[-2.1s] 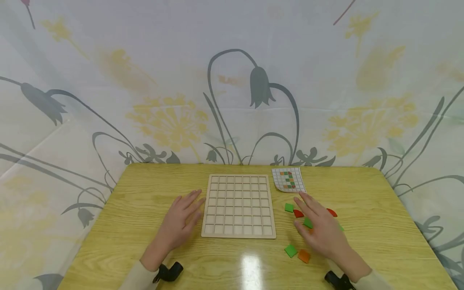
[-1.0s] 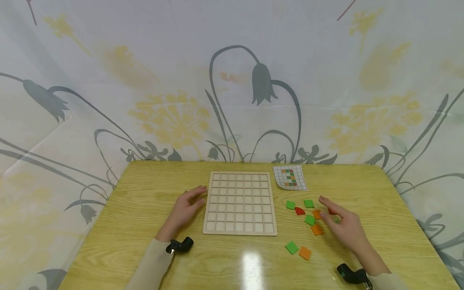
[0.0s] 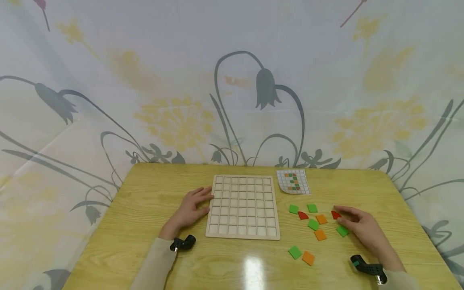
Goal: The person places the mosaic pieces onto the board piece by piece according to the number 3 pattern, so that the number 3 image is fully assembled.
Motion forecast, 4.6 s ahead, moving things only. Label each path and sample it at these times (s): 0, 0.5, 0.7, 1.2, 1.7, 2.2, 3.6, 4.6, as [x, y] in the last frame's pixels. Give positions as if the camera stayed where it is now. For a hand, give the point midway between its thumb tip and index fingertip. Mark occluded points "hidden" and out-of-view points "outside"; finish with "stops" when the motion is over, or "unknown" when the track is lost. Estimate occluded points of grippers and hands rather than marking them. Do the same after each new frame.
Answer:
red quarter-circle mosaic tile: [336, 215] [336, 215] [337, 215] [337, 216] [338, 216] [334, 213] [265, 188] [252, 186]
right hand: [335, 211] [333, 212] [332, 213] [331, 214] [332, 213] [326, 210] [262, 190] [249, 188]

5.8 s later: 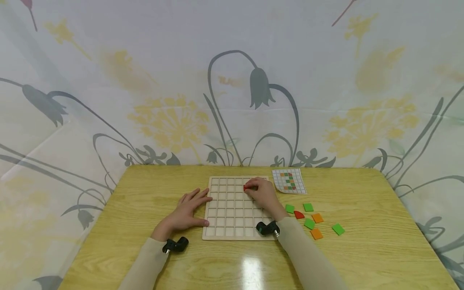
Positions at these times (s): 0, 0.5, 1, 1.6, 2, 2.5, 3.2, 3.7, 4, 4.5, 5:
right hand: [247, 189] [247, 188] [249, 186] [259, 184] [275, 190] [295, 195] [306, 204] [307, 205] [307, 206] [306, 205] [302, 202]

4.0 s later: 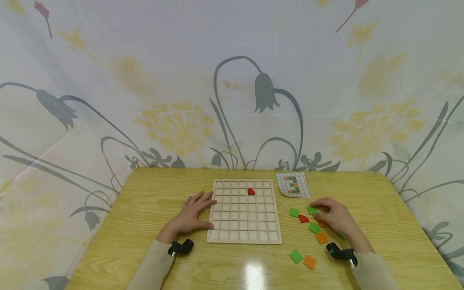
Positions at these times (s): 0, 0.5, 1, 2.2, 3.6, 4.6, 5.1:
green square mosaic tile: [312, 210] [313, 209] [308, 207] [272, 196] [244, 192] stops
right hand: [311, 209] [311, 208] [306, 206] [272, 196] [245, 191] stops

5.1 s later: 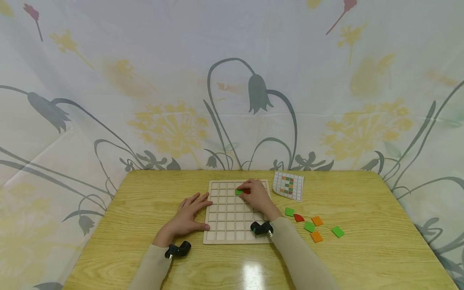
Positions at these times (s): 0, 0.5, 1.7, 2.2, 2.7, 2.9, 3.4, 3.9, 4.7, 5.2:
orange square mosaic tile: [317, 221] [317, 221] [317, 221] [317, 221] [317, 221] [317, 221] [316, 220] [317, 218] [315, 214] [301, 208]
right hand: [239, 192] [239, 192] [265, 191] [289, 203] [311, 215] [314, 218] [313, 217] [312, 217] [311, 213] [297, 207]

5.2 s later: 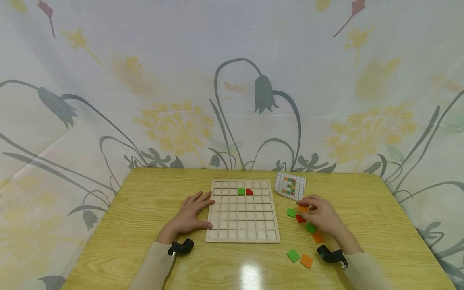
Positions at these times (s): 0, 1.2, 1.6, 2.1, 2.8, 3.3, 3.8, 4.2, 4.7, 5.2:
orange square mosaic tile: [303, 209] [249, 197] [241, 194] [236, 193] stops
right hand: [299, 208] [247, 197] [239, 194] [235, 193] [236, 192] [234, 192] [234, 192] [234, 192] [235, 191] [240, 187]

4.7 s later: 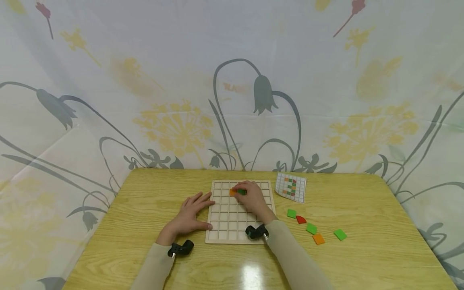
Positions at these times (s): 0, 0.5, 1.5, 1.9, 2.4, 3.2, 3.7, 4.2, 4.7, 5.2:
right hand: [235, 192] [240, 187] [265, 193] [280, 198] [289, 208] [288, 213] [289, 213] [289, 211] [289, 211] [286, 206]

